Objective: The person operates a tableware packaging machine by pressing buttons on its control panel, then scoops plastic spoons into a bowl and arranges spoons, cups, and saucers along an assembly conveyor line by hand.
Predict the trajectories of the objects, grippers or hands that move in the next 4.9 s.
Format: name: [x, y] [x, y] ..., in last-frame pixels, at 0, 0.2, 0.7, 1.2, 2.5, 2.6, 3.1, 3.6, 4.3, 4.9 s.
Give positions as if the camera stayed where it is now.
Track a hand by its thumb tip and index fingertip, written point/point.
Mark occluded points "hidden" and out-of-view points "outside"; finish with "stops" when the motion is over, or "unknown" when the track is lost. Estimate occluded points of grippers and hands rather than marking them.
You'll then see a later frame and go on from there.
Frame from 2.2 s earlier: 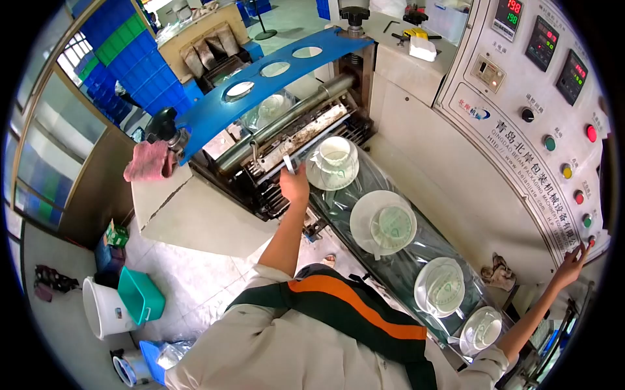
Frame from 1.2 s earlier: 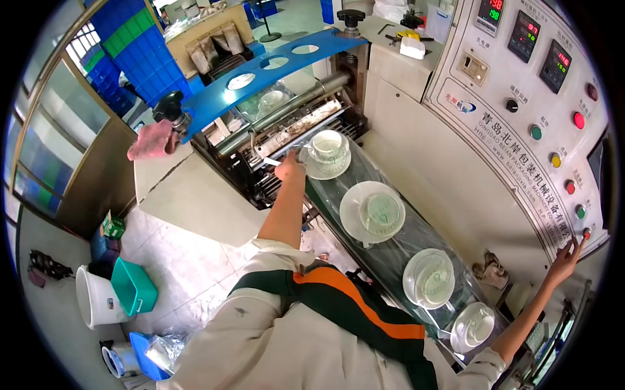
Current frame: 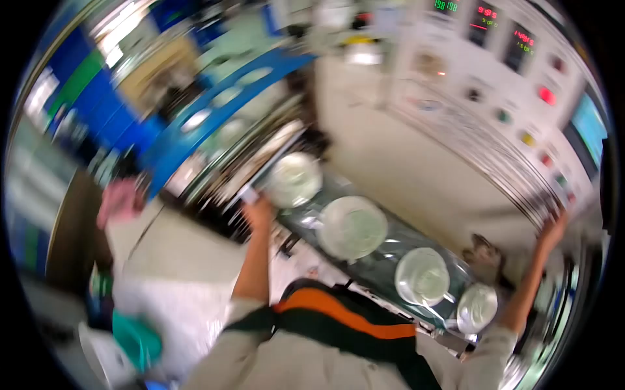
white soup spoon: [249, 196] [250, 188] [251, 219] [298, 252] [303, 264] [300, 268] [299, 255] [303, 260] [306, 256] [334, 263]
left hand: [268, 195]/[263, 193] [267, 188]/[266, 187] [260, 212]/[258, 212] [318, 255]/[322, 253] [320, 268]/[321, 272] [316, 268]/[319, 270] [315, 262]/[316, 263] [317, 266]/[321, 270] [322, 262]/[325, 266] [345, 271]/[352, 269]
right hand: [553, 211]/[557, 200] [548, 206]/[559, 196] [547, 191]/[549, 183] [547, 179]/[550, 178] [503, 165]/[509, 153] [508, 165]/[511, 153] [516, 159]/[517, 156] [517, 160]/[517, 158] [520, 174]/[517, 162] [546, 201]/[553, 183]

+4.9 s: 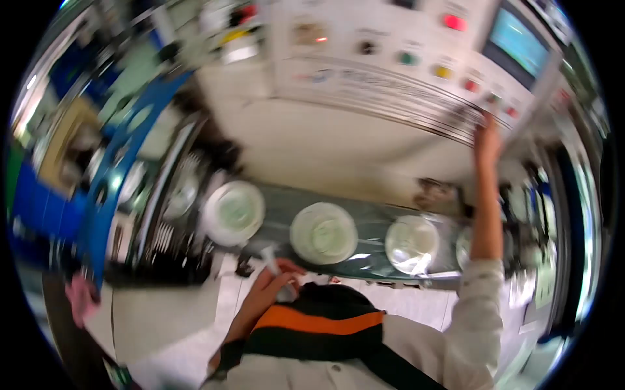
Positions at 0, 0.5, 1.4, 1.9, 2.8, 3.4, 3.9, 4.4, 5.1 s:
white soup spoon: [275, 270] [273, 273] [276, 277] [278, 273] [321, 300] [320, 301] [324, 300] [327, 303] [318, 304]
left hand: [289, 275]/[295, 269] [280, 277]/[289, 279] [292, 291]/[290, 285] [292, 284]/[294, 286] [327, 303]/[330, 309] [327, 303]/[330, 303] [331, 301]/[331, 302] [334, 302]/[332, 306] [324, 305]/[324, 307]
right hand: [480, 128]/[482, 109] [479, 113]/[480, 103] [415, 115]/[415, 98] [411, 95]/[412, 87] [495, 110]/[491, 104] [499, 108]/[493, 108] [495, 107]/[491, 106] [492, 103]/[489, 98] [505, 111]/[499, 107]

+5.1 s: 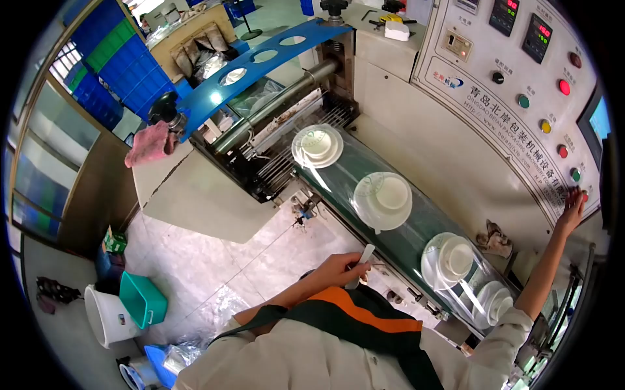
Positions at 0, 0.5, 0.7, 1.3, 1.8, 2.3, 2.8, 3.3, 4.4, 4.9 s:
white soup spoon: [361, 263] [348, 253] [351, 250] [362, 280] [398, 382] outside hidden hidden hidden hidden
left hand: [367, 267]/[364, 271] [353, 257]/[351, 262] [354, 252]/[353, 258] [374, 275]/[370, 278] [387, 383]/[387, 382] outside unknown
right hand: [582, 193]/[579, 188] [586, 200]/[584, 195] [586, 199]/[584, 196] [489, 260]/[489, 247] [404, 389]/[408, 384] outside unknown

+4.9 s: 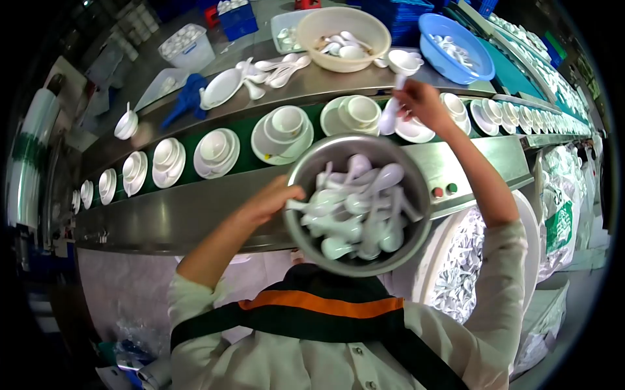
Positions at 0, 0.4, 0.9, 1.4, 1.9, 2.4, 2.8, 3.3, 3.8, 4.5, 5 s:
steel bowl of spoons: [357, 206] [269, 236] [280, 225] stops
white soup spoon: [392, 109] [257, 146] [203, 162] [203, 162] [203, 162] [203, 162] [203, 162] hidden hidden hidden hidden
white soup spoon: hidden hidden hidden [318, 132] [340, 112] [302, 121] [270, 128] stops
white soup spoon: hidden hidden hidden hidden [266, 195] [274, 152] [284, 150] [339, 120] [296, 148] hidden hidden
white soup spoon: hidden hidden hidden hidden hidden hidden hidden hidden hidden [270, 195] [195, 152]
left hand: [301, 194]/[308, 194] [212, 211]/[212, 195] [243, 221]/[243, 214] [234, 149]/[234, 153] [256, 216]/[256, 210] [261, 150]/[261, 152] [269, 143]/[266, 147] [277, 145]/[273, 146] [280, 162]/[279, 158] [262, 219]/[259, 211] [189, 148]/[191, 153]
right hand: [395, 93]/[396, 97] [267, 133]/[270, 141] [302, 198]/[292, 190] [315, 136]/[321, 125] [357, 125]/[355, 120] [302, 153]/[301, 144] [342, 145]/[346, 145] [346, 136]/[351, 125] [307, 160]/[306, 153] [317, 136]/[325, 128] [203, 154]/[199, 153]

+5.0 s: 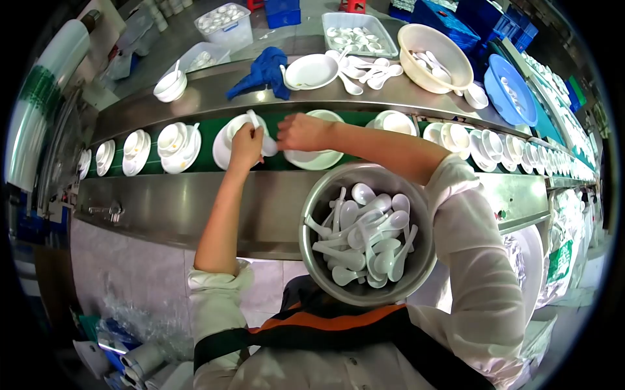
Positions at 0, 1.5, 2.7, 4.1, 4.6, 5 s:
white soup spoon: hidden hidden hidden hidden [476, 208] [493, 174]
left hand: [258, 130]/[257, 138] [323, 158]/[327, 151] [399, 137]/[394, 133] [421, 139]/[416, 138] [474, 214]/[472, 208] [496, 175]/[497, 173]
right hand: [287, 141]/[282, 140] [440, 169]/[440, 169] [468, 195]/[465, 194] [499, 177]/[498, 171] [516, 166]/[518, 159] [509, 172]/[509, 165]

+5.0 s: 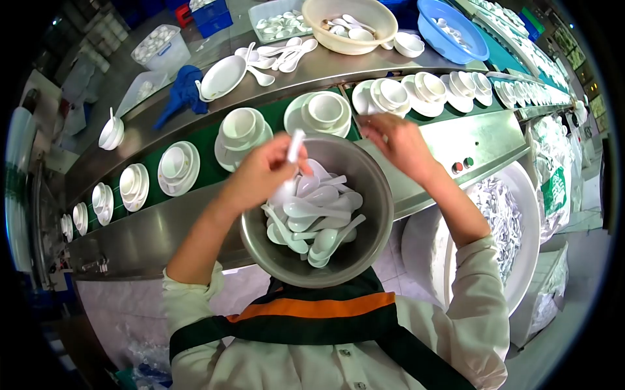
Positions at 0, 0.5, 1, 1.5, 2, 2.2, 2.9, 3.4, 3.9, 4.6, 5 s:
white soup spoon: [366, 110] [336, 118] hidden hidden hidden hidden hidden hidden hidden hidden hidden
white soup spoon: [291, 164] [242, 125] hidden hidden hidden hidden hidden hidden hidden hidden hidden
white soup spoon: hidden hidden [303, 188] [301, 173] [265, 117] [238, 132] hidden hidden hidden hidden hidden
white soup spoon: hidden hidden hidden [338, 190] [364, 116] [335, 120] hidden hidden hidden hidden hidden
white soup spoon: hidden hidden hidden hidden hidden hidden [343, 184] [327, 193] [310, 113] [334, 101] [356, 95]
left hand: [300, 163]/[306, 156] [246, 129]/[245, 136] [298, 194]/[294, 183] [273, 188]/[265, 189] [281, 134]/[273, 139] [252, 140]/[249, 154] [244, 160]/[234, 165] [314, 189]/[320, 182] [313, 109]/[312, 113] [337, 98]/[338, 107] [358, 94]/[356, 97]
right hand: [366, 136]/[367, 123] [343, 209]/[343, 201] [359, 142]/[361, 140] [355, 196]/[357, 185] [363, 128]/[376, 122] [338, 175]/[338, 168] [393, 107]/[400, 106] [350, 183]/[351, 173] [358, 137]/[371, 136] [379, 120]/[379, 120] [388, 177]/[383, 170]

